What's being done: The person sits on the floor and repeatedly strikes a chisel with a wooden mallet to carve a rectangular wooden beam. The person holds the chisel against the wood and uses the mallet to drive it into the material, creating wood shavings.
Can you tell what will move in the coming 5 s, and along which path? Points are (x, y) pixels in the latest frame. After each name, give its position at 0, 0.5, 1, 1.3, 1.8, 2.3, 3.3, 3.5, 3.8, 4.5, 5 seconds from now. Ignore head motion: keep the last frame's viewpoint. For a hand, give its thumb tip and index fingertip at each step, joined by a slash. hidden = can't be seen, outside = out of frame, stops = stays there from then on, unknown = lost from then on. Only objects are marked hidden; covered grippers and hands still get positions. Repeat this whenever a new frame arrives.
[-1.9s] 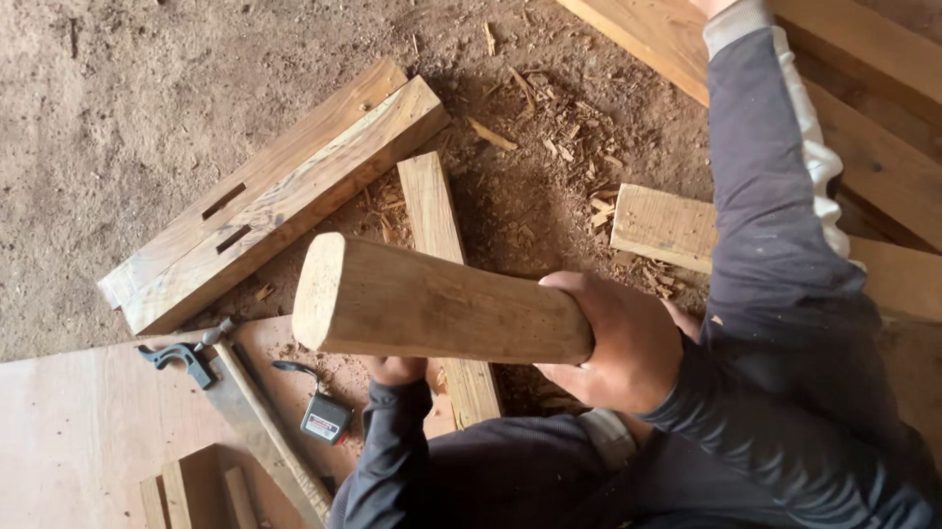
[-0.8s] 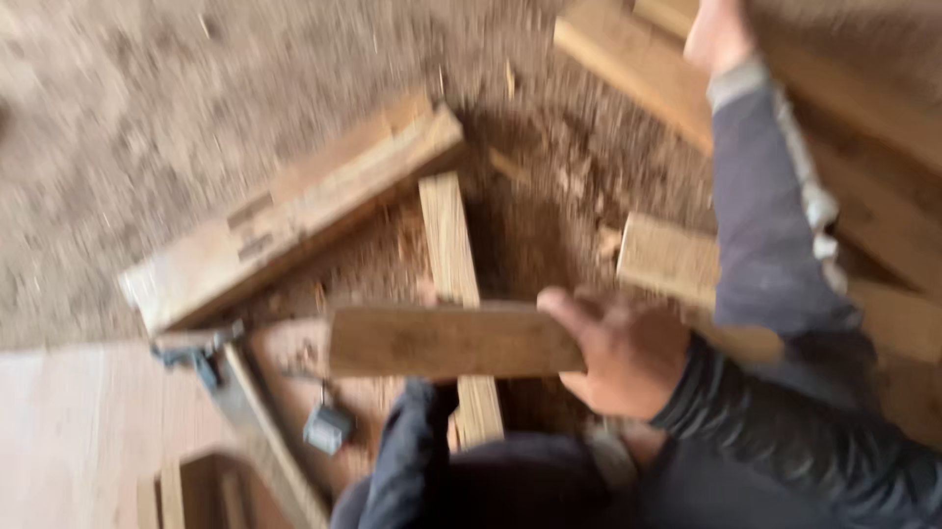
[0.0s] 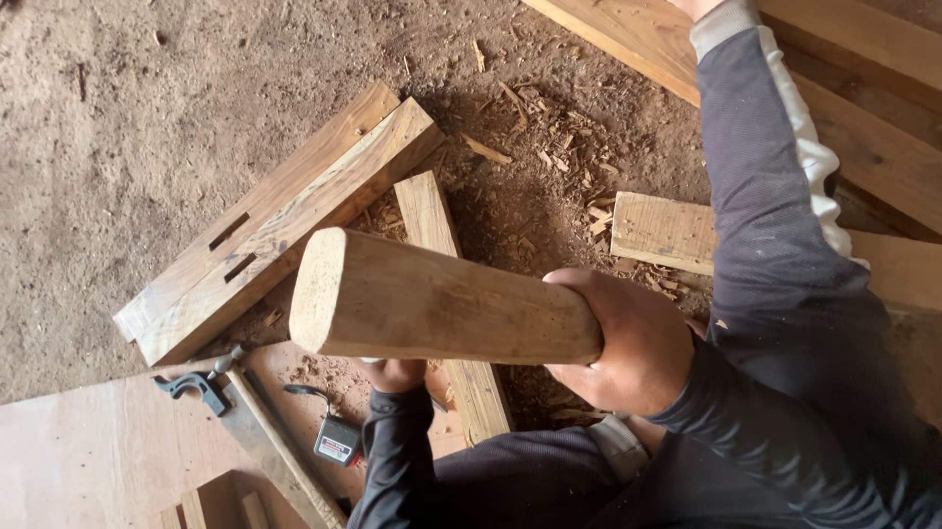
wooden club mallet: (478, 312) (473, 326) (509, 310) (488, 342) (661, 296) (638, 215) (653, 233) (646, 232) (630, 242) (649, 240) (622, 265)
white-handled chisel with green band: hidden (373, 365) (373, 365) (373, 365) (373, 365) (373, 365) (332, 284) (302, 331) (301, 335) (315, 332) (373, 340)
white-handled wide-blade chisel: hidden hidden hidden hidden (443, 322) (291, 341) (337, 397) stops
left hand: (401, 318)/(390, 290) (411, 306)/(417, 276) (411, 301)/(417, 273) (430, 290)/(437, 292) (471, 304)/(461, 309) (302, 311)/(289, 329) (354, 297)/(332, 290) (321, 296)/(297, 296) (305, 281)/(303, 292) (365, 303)/(345, 306) (411, 308)/(405, 313)
right hand: (545, 358)/(545, 285) (538, 359)/(532, 328) (547, 349)/(531, 274) (552, 366)/(542, 328) (567, 334)/(580, 281) (560, 285)/(567, 247) (573, 290)/(591, 236) (574, 285)/(592, 234) (578, 275)/(592, 226) (566, 290)/(579, 250) (541, 308)/(548, 275)

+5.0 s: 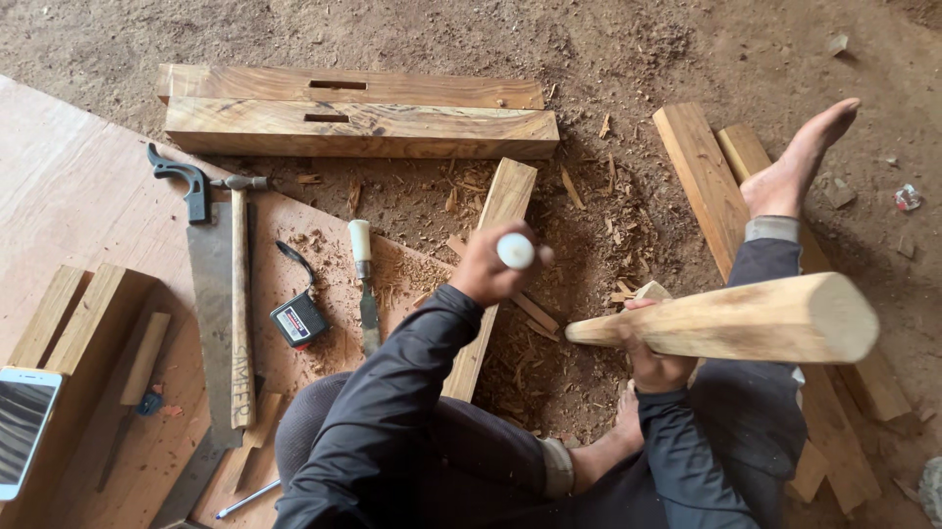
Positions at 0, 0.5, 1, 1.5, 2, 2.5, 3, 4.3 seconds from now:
wooden club mallet: (714, 323) (604, 288) (710, 270) (584, 301) (701, 346) (722, 335) (715, 318) (609, 186)
white-handled chisel with green band: (512, 254) (517, 263) (521, 261) (529, 231) (536, 205) (503, 287) (455, 217) (541, 214)
left hand: (548, 254)/(531, 255) (529, 275)/(539, 262) (549, 266)/(531, 263) (523, 272)/(526, 256) (549, 223)/(547, 219) (522, 280)/(506, 286) (492, 202)/(473, 213) (547, 228)/(550, 196)
right hand: (620, 322)/(643, 301) (614, 365)/(633, 306) (630, 354)/(655, 332) (619, 362)/(645, 304) (606, 343)/(626, 313) (627, 329)/(628, 319) (637, 319)/(677, 286) (609, 285)/(635, 222)

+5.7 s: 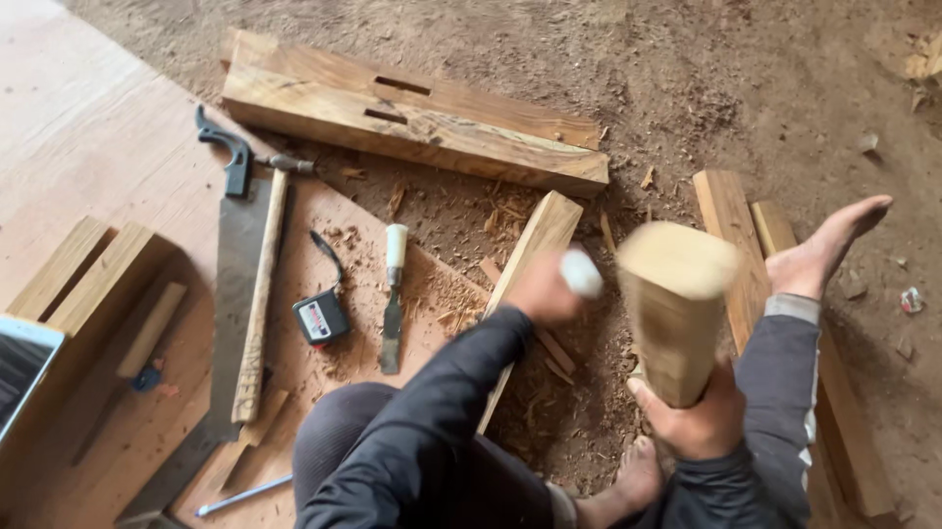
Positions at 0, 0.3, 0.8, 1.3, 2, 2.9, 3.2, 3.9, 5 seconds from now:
wooden club mallet: (677, 326) (737, 392) (745, 370) (747, 370) (727, 378) (755, 361) (758, 353) (689, 283) (646, 303)
white-handled chisel with green band: (577, 275) (596, 260) (470, 218) (461, 283) stops
white-handled wide-blade chisel: (393, 295) (393, 295) (393, 295) (418, 233) (503, 233) (520, 232) (549, 251) (591, 267) (571, 280)
left hand: (582, 287)/(584, 265) (621, 285)/(606, 267) (484, 250)/(462, 239) (408, 240)/(389, 246) (485, 208)/(486, 191) (587, 232)/(564, 232) (609, 258)/(588, 261) (619, 282)/(623, 254) (598, 278)/(605, 253)
right hand: (637, 387)/(672, 352) (632, 381)/(667, 344) (649, 368)/(693, 334) (643, 370)/(685, 336) (642, 373)/(687, 344) (653, 357)/(695, 329) (654, 353)/(695, 325) (671, 366)/(702, 312) (664, 369)/(702, 313)

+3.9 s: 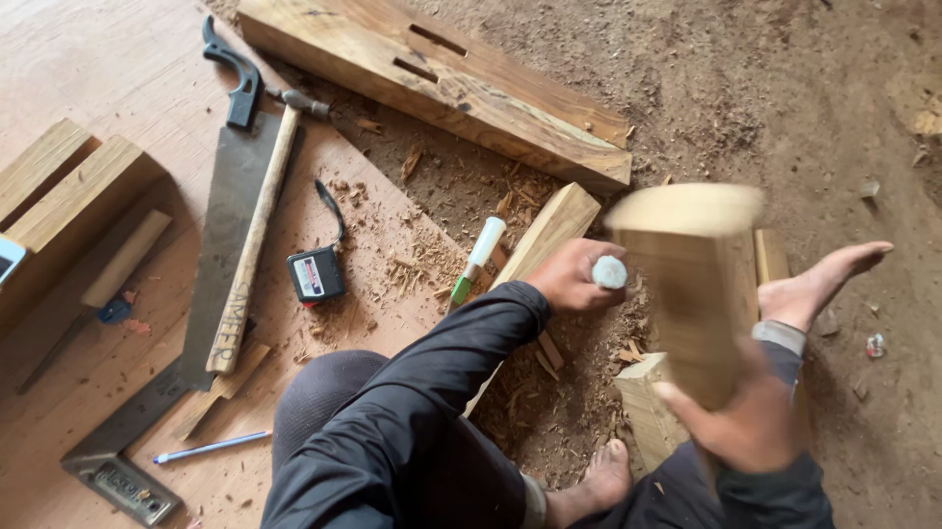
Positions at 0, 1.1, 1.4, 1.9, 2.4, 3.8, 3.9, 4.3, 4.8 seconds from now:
wooden club mallet: (695, 309) (643, 320) (745, 369) (780, 390) (776, 385) (750, 349) (768, 357) (815, 443) (805, 457)
white-handled wide-blade chisel: (603, 275) (582, 284) (589, 278) (557, 223) (587, 274) (596, 318) (583, 270) (569, 289) (576, 264)
left hand: (617, 294)/(626, 267) (598, 287)/(610, 264) (595, 295)/(586, 283) (590, 230)/(566, 230) (615, 286)/(596, 281) (593, 325)/(600, 307) (591, 283)/(596, 274) (578, 326)/(589, 295) (588, 284)/(585, 267)
right hand: (662, 386)/(701, 339) (649, 386)/(695, 340) (668, 414)/(719, 385) (677, 419)/(719, 394) (666, 414)/(712, 384) (669, 399)/(718, 369) (668, 399)/(711, 373) (701, 449)/(741, 426) (695, 453)/(741, 429)

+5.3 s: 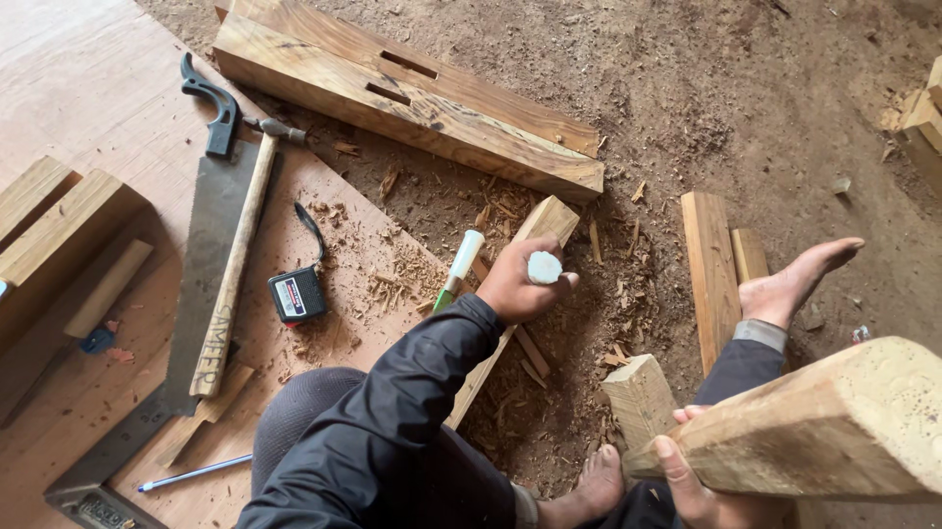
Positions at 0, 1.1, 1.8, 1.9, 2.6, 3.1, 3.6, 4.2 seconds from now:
wooden club mallet: (787, 433) (653, 384) (615, 383) (635, 391) (683, 393) (681, 358) (709, 396) (707, 427)
white-handled wide-blade chisel: (540, 270) (553, 287) (538, 297) (542, 295) (562, 294) (581, 309) (532, 259) (410, 217)
left hand: (573, 280)/(553, 276) (584, 297)/(573, 282) (545, 313)/(564, 289) (555, 301)/(553, 280) (589, 302)/(571, 295) (575, 323)/(588, 295) (564, 265)/(552, 258) (430, 203)/(408, 228)
right hand: (670, 443)/(733, 400) (615, 436)/(669, 397) (605, 451)/(657, 393) (612, 455)/(665, 412) (626, 451)/(673, 409) (629, 425)/(673, 381) (621, 424)/(651, 400) (619, 406)/(662, 385)

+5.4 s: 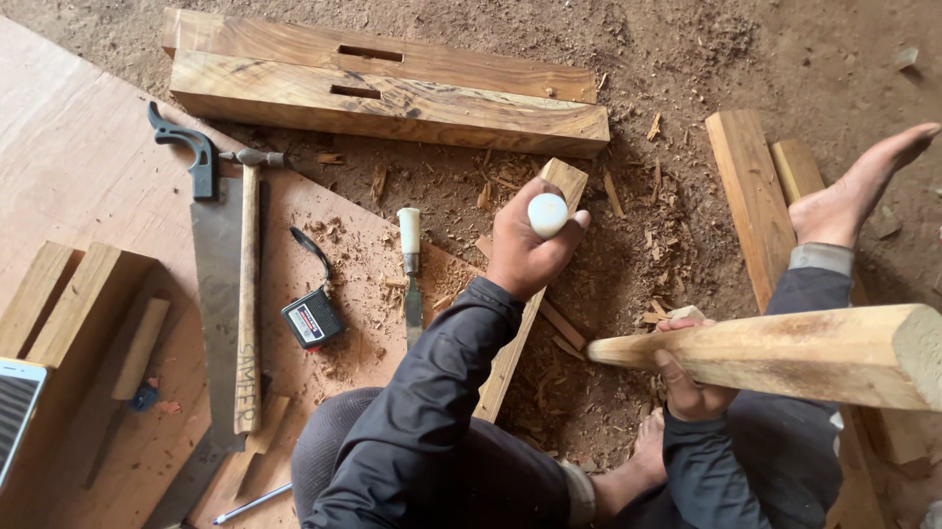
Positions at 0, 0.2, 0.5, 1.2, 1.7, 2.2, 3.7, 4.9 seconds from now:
wooden club mallet: (765, 356) (766, 356) (768, 357) (738, 371) (711, 367) (725, 355) (693, 377) (732, 369)
white-handled chisel with green band: (545, 220) (553, 225) (565, 267) (576, 235) (565, 191) (542, 253) (551, 230) (512, 284)
left hand: (585, 217)/(564, 212) (582, 232)/(568, 225) (602, 261)/(578, 269) (585, 237)/(581, 227) (564, 192)/(561, 190) (569, 249)/(548, 255) (570, 254)/(555, 240) (534, 236)/(513, 250)
right hand: (660, 354)/(707, 318) (660, 354)/(706, 320) (658, 353)/(703, 318) (637, 366)/(674, 328) (624, 358)/(645, 325) (616, 364)/(637, 335) (597, 380)/(629, 334) (630, 370)/(679, 335)

